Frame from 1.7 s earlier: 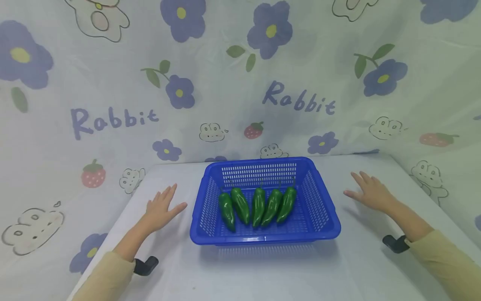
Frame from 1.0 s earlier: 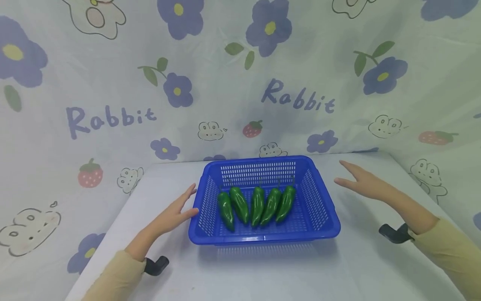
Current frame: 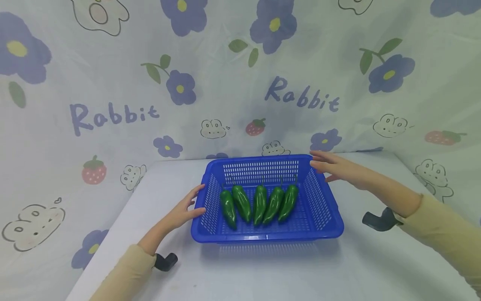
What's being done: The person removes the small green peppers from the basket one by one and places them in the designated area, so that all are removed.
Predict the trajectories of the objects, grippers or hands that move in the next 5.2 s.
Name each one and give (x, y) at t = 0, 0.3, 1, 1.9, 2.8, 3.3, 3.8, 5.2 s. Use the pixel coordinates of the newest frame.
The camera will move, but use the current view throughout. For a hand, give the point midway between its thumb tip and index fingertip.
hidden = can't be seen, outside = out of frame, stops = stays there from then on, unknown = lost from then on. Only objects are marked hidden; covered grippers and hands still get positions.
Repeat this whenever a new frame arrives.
small green pepper: (289, 202) (289, 202) (289, 202) (288, 205) (287, 208) (286, 204) (285, 193) (326, 159)
right hand: (305, 159) (295, 159) (275, 171) (274, 181) (274, 198) (274, 193) (274, 181) (317, 145)

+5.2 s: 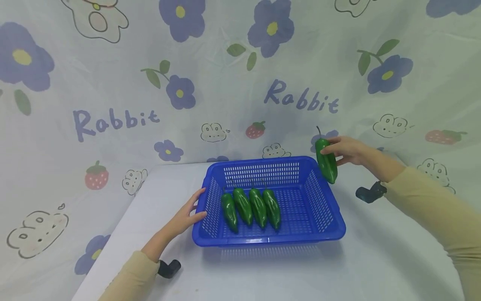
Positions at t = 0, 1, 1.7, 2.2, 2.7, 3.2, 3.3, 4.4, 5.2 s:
small green pepper: (326, 161) (338, 180) (339, 187) (339, 187) (339, 188) (335, 179) stops
right hand: (317, 147) (330, 168) (332, 175) (332, 176) (334, 173) (336, 158) (335, 156) (295, 145) (270, 162)

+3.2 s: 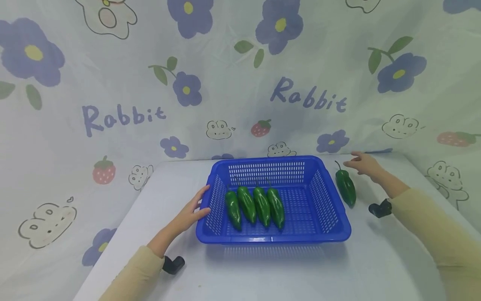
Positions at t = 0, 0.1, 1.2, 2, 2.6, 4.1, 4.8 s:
right hand: (342, 158) (342, 156) (301, 144) (275, 161) (265, 174) (263, 196) (263, 189)

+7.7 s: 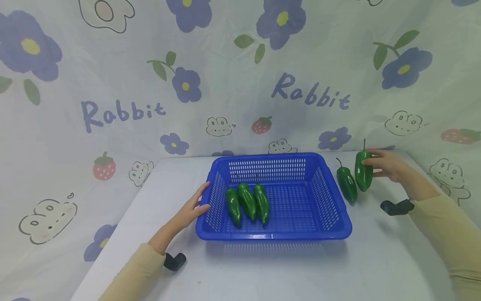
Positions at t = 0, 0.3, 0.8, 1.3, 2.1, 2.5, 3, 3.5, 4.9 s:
small green pepper: (364, 171) (365, 175) (362, 182) (361, 185) stops
right hand: (358, 157) (358, 164) (355, 170) (353, 173) (344, 145) (318, 140) (290, 147) (268, 154) (253, 189)

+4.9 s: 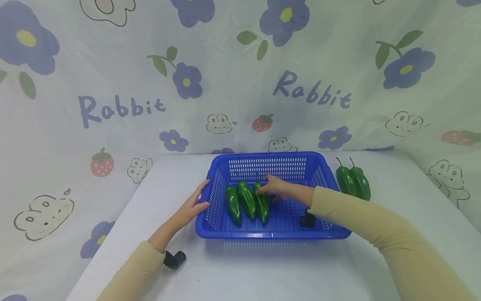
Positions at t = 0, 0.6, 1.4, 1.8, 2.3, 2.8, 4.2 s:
small green pepper: (262, 202) (262, 202) (262, 202) (264, 198) (267, 194) (269, 186) (309, 162)
right hand: (253, 187) (251, 192) (252, 192) (253, 188) (256, 183) (258, 174) (300, 149)

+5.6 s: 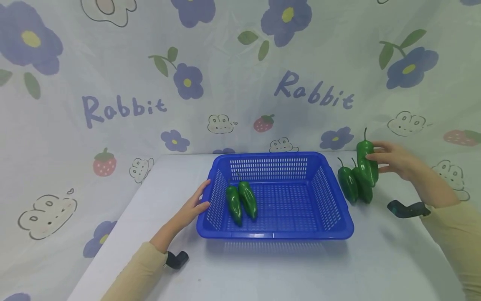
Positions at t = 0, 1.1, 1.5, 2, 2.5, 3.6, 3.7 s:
small green pepper: (368, 163) (376, 178) (374, 183) stops
right hand: (363, 149) (373, 167) (370, 172) (366, 173) (368, 172) (369, 152) (367, 150)

